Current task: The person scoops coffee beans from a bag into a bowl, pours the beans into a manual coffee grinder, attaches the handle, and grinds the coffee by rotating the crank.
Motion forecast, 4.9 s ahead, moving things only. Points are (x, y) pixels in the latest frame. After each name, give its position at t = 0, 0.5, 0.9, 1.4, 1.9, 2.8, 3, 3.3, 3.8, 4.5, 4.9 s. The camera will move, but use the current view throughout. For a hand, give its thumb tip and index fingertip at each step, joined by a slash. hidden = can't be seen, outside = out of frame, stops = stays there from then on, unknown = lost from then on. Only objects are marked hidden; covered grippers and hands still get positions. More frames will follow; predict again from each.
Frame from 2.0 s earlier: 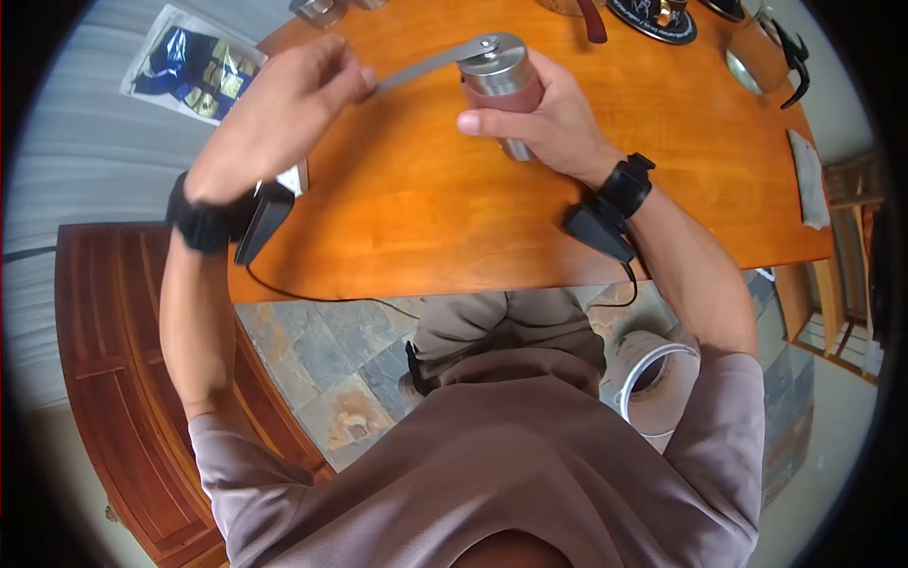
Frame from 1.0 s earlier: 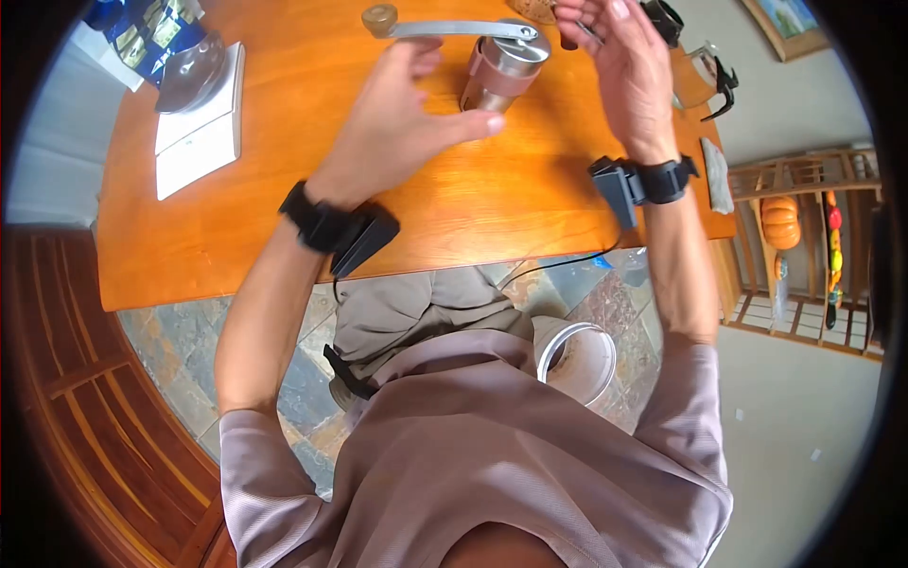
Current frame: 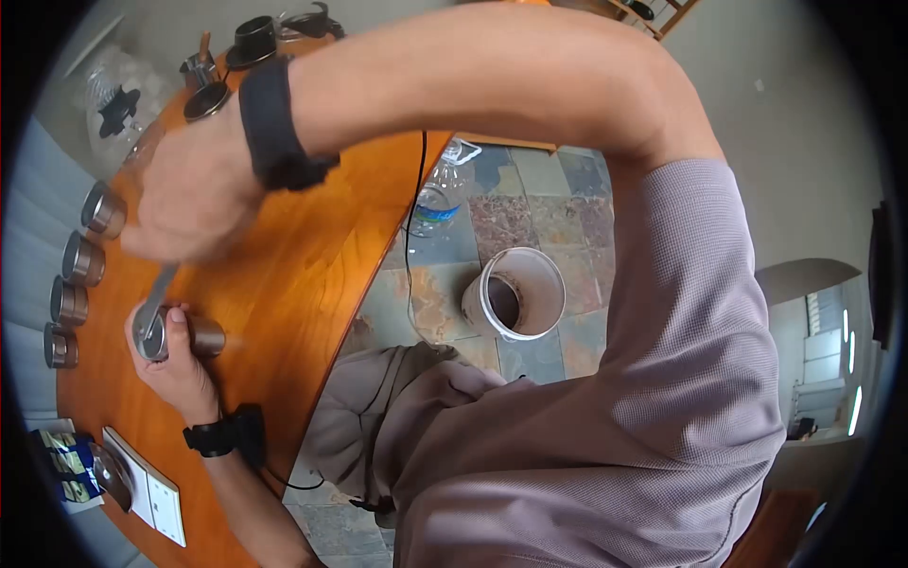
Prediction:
steel manual coffee grinder: (173, 334) (173, 341) (157, 344) stops
metal crank handle with wooden knob: (160, 288) (118, 342) (145, 295) stops
left hand: (169, 312)/(152, 301) (181, 316)/(164, 310) (168, 318)/(148, 313) stops
right hand: (172, 255)/(169, 231) (87, 318)/(93, 296) (156, 261)/(150, 223) (134, 538)/(116, 481) (125, 549)/(110, 500) (122, 543)/(117, 513) (125, 541)/(123, 515) (132, 533)/(134, 512) (132, 518)/(137, 503) (133, 512)/(139, 503) (141, 521)/(146, 513)

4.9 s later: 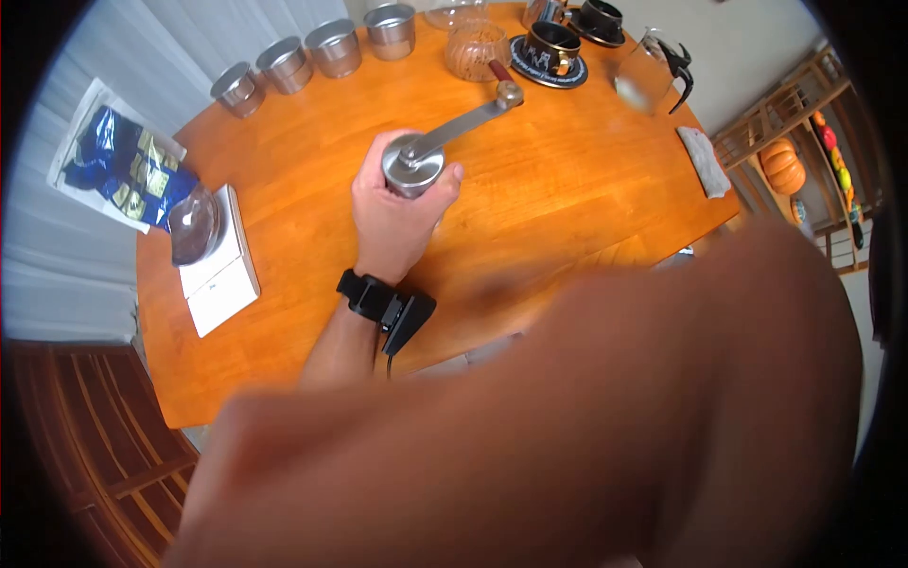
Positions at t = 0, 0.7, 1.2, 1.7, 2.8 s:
steel manual coffee grinder: (413, 168) (422, 163) (422, 162) (422, 160) (432, 167)
metal crank handle with wooden knob: (461, 125) (471, 128) (466, 154) (459, 189) (481, 171)
left hand: (455, 168)/(427, 147) (460, 173)/(433, 146) (482, 191)/(457, 160) (458, 172)/(432, 151) (470, 179)/(444, 149)
right hand: (524, 379)/(537, 369) (509, 131)/(505, 98) (326, 238)/(324, 195) (521, 227)/(519, 194) (552, 191)/(540, 161)

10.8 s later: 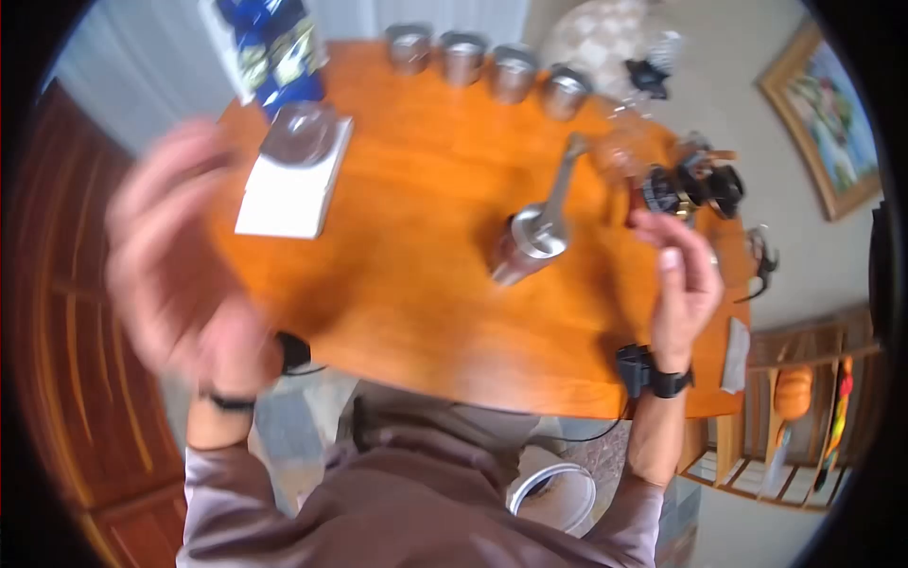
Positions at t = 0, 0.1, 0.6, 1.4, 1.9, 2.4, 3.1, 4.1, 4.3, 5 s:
steel manual coffee grinder: (528, 243) (528, 243) (528, 243) (528, 243) (528, 243) (528, 243) (528, 243) (527, 243) (533, 272) (529, 261)
metal crank handle with wooden knob: (562, 185) (562, 185) (562, 185) (562, 185) (562, 185) (562, 185) (562, 185) (514, 278) (510, 295) (497, 357)
left hand: (286, 266)/(243, 184) (268, 290)/(247, 248) (446, 434)/(430, 434) (385, 520)/(390, 512) (398, 521)/(405, 514) (325, 492)/(328, 486) (477, 293)/(467, 205) (545, 266)/(539, 234) (548, 288)/(548, 253) (551, 276)/(545, 245)
right hand: (666, 248)/(660, 214) (675, 250)/(668, 219) (675, 232)/(659, 220) (631, 242)/(622, 244) (626, 245)/(622, 241) (638, 257)/(631, 250) (629, 218)/(624, 210) (515, 360)/(553, 335) (452, 212)/(491, 198) (493, 306)/(522, 285)

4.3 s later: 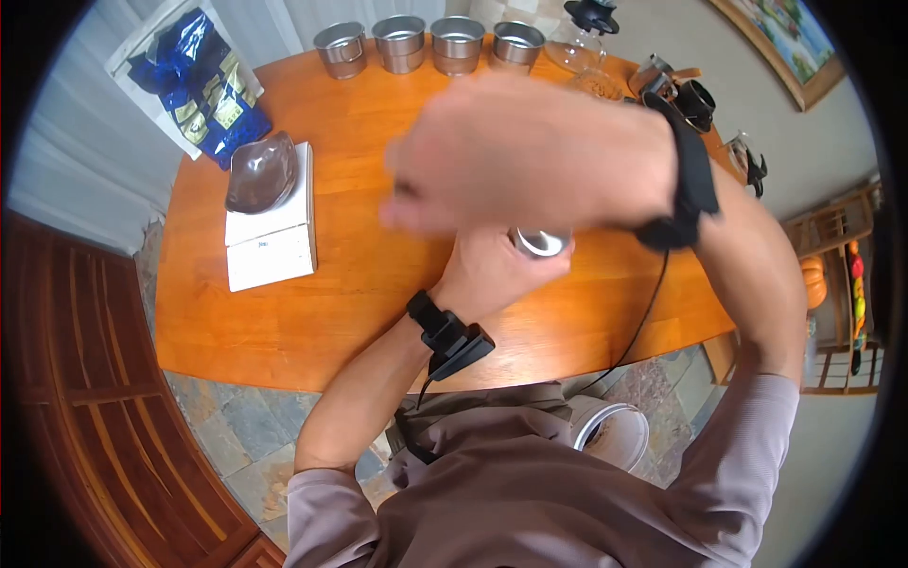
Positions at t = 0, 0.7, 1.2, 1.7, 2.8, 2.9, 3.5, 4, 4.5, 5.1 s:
steel manual coffee grinder: (541, 240) (534, 230) (529, 222) (527, 222) (519, 234) (518, 235) (524, 213) (519, 219) stops
metal crank handle with wooden knob: (543, 286) (540, 358) (533, 279) (533, 278) hidden hidden (524, 266) (451, 233) stops
left hand: (562, 253)/(551, 216) (563, 240)/(547, 208) (560, 239)/(540, 211) (559, 233)/(537, 209) (550, 245)/(538, 218) (553, 246)/(540, 217) (562, 231)/(540, 201) (553, 235)/(535, 203) (470, 297)/(425, 220) (276, 548)/(127, 481)
right hand: (438, 207)/(476, 177) (519, 304)/(544, 269) (550, 379)/(540, 331) (555, 348)/(559, 331) (443, 305)/(492, 269) (421, 184)/(473, 166) (521, 357)/(550, 320) (517, 226)/(541, 204) (571, 319)/(583, 315) (548, 329)/(558, 327)

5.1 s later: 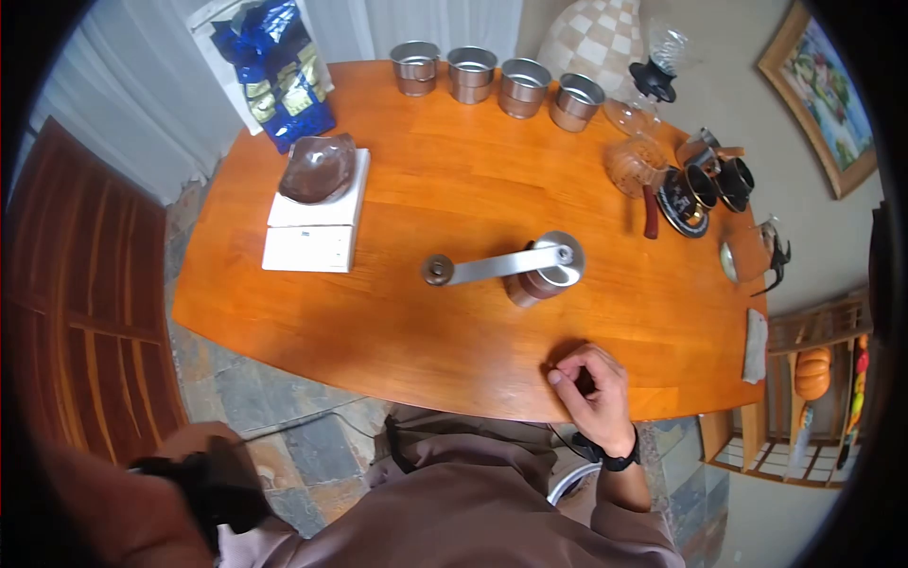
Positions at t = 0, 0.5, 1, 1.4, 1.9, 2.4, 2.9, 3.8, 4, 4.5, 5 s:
black power adapter with cable: hidden hidden hidden (398, 508) (410, 508) (374, 514) (376, 517) (377, 511) (373, 512) (367, 510) (383, 509)
left hand: (266, 504)/(142, 408) (186, 401)/(87, 343) (246, 426)/(204, 412) (404, 535)/(403, 535) (443, 545)/(445, 549) (416, 563)/(423, 567) (421, 561)/(419, 563) (428, 532)/(432, 530) (433, 533)/(424, 523) (433, 535)/(436, 527) (460, 551)/(459, 545)
right hand: (554, 373)/(564, 372) (551, 379)/(561, 381) (558, 377)/(567, 377) (543, 478)/(543, 473) (544, 494)/(542, 489) (555, 494)/(552, 489) (556, 493)/(553, 487) (560, 498)/(556, 493) (560, 497)/(556, 493) (568, 502)/(564, 498) (572, 502)/(567, 498)

